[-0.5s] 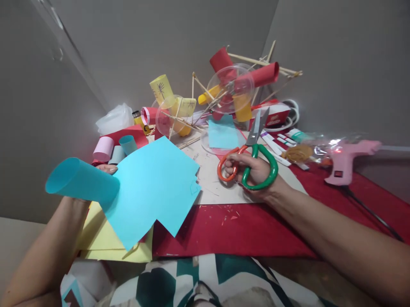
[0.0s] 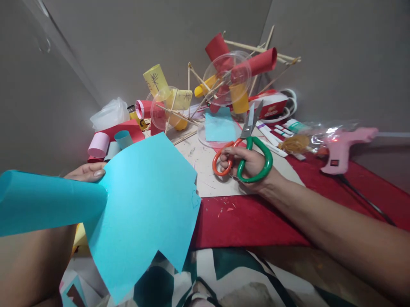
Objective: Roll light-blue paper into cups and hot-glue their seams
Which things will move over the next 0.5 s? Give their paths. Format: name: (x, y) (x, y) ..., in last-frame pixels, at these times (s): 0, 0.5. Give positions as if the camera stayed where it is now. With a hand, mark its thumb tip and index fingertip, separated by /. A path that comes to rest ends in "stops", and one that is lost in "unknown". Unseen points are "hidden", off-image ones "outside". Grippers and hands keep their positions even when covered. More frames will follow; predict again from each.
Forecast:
notched light-blue paper sheet: (146, 209) (106, 107)
large light-blue paper cup: (51, 202) (74, 152)
left hand: (97, 173)/(105, 168) (100, 149)/(91, 156)
right hand: (220, 150)/(225, 153) (212, 157)/(219, 162)

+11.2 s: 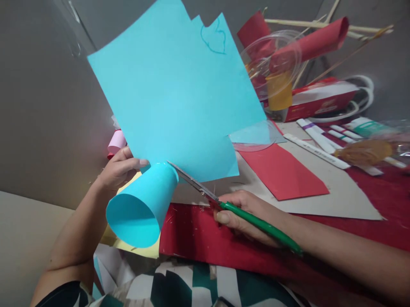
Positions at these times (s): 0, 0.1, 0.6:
left hand: (153, 162)/(151, 159) (154, 159)/(151, 157) (153, 151)/(152, 143)

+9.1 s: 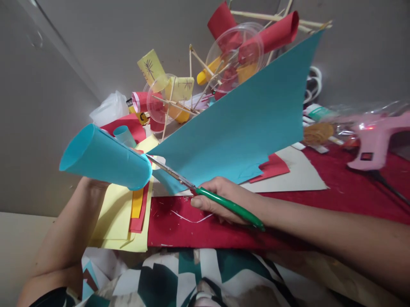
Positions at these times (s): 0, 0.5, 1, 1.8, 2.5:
scissors with green and orange handles: (200, 191) (196, 189) (201, 181) (229, 182) (229, 183)
large light-blue paper cup: hidden hidden (117, 158) (199, 164) (205, 159)
right hand: (181, 207)/(214, 207) (184, 207)/(209, 207) (183, 191)/(205, 201) (196, 168)/(210, 175) (197, 164)/(203, 173)

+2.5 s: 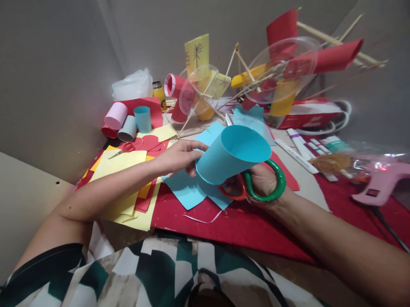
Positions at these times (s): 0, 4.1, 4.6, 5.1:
scissors with green and orange handles: (251, 182) (259, 170) (264, 158) (265, 154)
notched light-blue paper sheet: (191, 183) (168, 191) (177, 196) (180, 198)
large light-blue paper cup: (231, 155) (242, 141) (238, 136) (239, 135)
left hand: (202, 157)/(215, 156) (154, 146)/(148, 150) (160, 150)/(150, 150) (171, 165)/(160, 159)
right hand: (224, 158)/(223, 169) (228, 158)/(231, 160) (231, 156)/(240, 158) (232, 156)/(240, 157)

